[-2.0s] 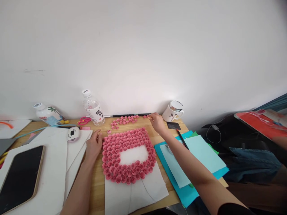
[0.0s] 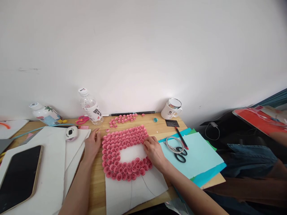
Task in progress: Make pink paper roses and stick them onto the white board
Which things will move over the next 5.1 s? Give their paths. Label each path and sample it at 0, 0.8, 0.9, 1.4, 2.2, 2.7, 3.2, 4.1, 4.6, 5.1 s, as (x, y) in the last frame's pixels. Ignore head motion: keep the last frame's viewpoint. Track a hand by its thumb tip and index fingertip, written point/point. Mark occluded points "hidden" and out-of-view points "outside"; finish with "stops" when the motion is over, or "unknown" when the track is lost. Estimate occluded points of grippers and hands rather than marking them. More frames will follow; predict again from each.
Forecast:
pink paper rose: (143, 115) (143, 115) (143, 115) (143, 116) (143, 148) (146, 147) (146, 146) (147, 146) hidden hidden
left hand: (100, 132)/(100, 129) (100, 132)/(99, 129) (100, 133)/(99, 129) (100, 133)/(100, 129) (100, 133)/(100, 129) (100, 132)/(99, 128) (100, 132)/(100, 128) (100, 132)/(99, 128) (96, 137)/(96, 133) (95, 141)/(96, 137)
right hand: (146, 144)/(143, 147) (150, 130)/(149, 131) (151, 123)/(149, 123) (143, 116)/(142, 116) (146, 149)/(143, 152) (149, 148)/(145, 151) (148, 146)/(145, 151) (151, 150)/(147, 147) (157, 159)/(151, 147) (154, 160)/(143, 151)

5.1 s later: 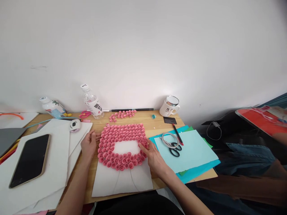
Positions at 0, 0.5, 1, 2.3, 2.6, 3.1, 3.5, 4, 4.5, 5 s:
pink paper rose: hidden (134, 111) (134, 111) (138, 113) (137, 140) (137, 147) (137, 148) (138, 148) (140, 148) hidden
left hand: (95, 133)/(96, 130) (95, 133)/(96, 130) (95, 133)/(95, 130) (93, 133)/(93, 129) (94, 133)/(95, 130) (97, 139)/(95, 134) (98, 155)/(94, 138) (105, 165)/(98, 140) (106, 164)/(98, 138) (137, 157)/(140, 147)
right hand: (148, 153)/(139, 144) (152, 151)/(139, 139) (150, 151)/(139, 140) (139, 115)/(137, 116) (139, 142)/(136, 142) (139, 149)/(137, 152) (141, 149)/(140, 153) (141, 148)/(143, 154) (145, 155)/(138, 154) (149, 148)/(141, 146)

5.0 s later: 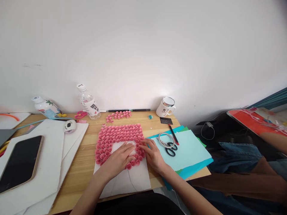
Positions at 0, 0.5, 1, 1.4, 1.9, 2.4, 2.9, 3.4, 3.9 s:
white board with pink roses: (122, 155) (122, 155) (122, 155) (122, 155) (122, 155) (120, 150) (122, 147) stops
pink paper rose: hidden hidden hidden hidden hidden (130, 113) (130, 113) (130, 114) (132, 122)
left hand: (134, 157)/(137, 148) (139, 162)/(143, 151) (139, 161)/(143, 150) (139, 157)/(142, 151) (122, 147)/(124, 136) unknown
right hand: (146, 148)/(138, 147) (146, 151)/(140, 150) (147, 153)/(143, 151) (145, 156)/(141, 155) (148, 154)/(145, 145) (145, 143)/(144, 135) (142, 129)/(139, 129) (131, 116)/(130, 116) (134, 124)/(132, 126)

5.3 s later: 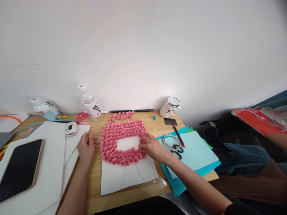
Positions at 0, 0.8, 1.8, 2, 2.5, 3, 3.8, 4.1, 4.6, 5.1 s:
pink paper rose: (132, 113) (132, 113) (133, 130) (135, 146) (135, 148) (136, 149) hidden hidden hidden hidden
pink paper rose: hidden hidden hidden hidden hidden hidden (132, 114) (132, 114) (131, 115) (132, 128)
right hand: (142, 149)/(141, 150) (139, 122)/(137, 124) (135, 130)/(134, 132) (137, 147)/(137, 149) (136, 149)/(137, 153) (139, 152)/(135, 152) (139, 142)/(135, 140) (135, 118)/(132, 118) (132, 116)/(130, 118) (134, 128)/(133, 130)

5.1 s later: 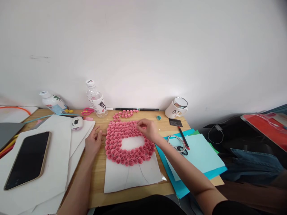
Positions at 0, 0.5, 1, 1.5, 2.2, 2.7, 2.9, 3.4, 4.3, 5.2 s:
pink paper rose: (137, 126) (124, 141) (123, 142) (123, 141) (123, 141) (123, 141) (123, 141) (123, 141) hidden hidden
pink paper rose: (137, 111) (137, 111) (137, 111) (137, 111) (137, 111) (137, 111) (137, 111) (140, 112) (122, 147) (123, 145)
right hand: (139, 126)/(137, 128) (126, 141)/(124, 144) (126, 143)/(123, 146) (126, 142)/(123, 143) (131, 135)/(128, 137) (138, 114)/(137, 113) (138, 112)/(136, 113) (140, 113)/(138, 113) (125, 146)/(123, 150) (127, 136)/(124, 139)

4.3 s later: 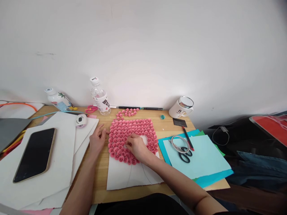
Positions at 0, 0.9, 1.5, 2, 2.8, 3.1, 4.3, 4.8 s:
pink paper rose: (137, 110) (137, 110) (138, 110) (138, 111) (129, 146) (127, 147) (128, 149) hidden
right hand: (128, 145)/(126, 148) (130, 135)/(127, 138) (139, 111)/(137, 111) (140, 110)/(138, 110) (130, 147)/(130, 149) (128, 148)/(127, 151) (139, 137)/(136, 138) (159, 135)/(158, 131)

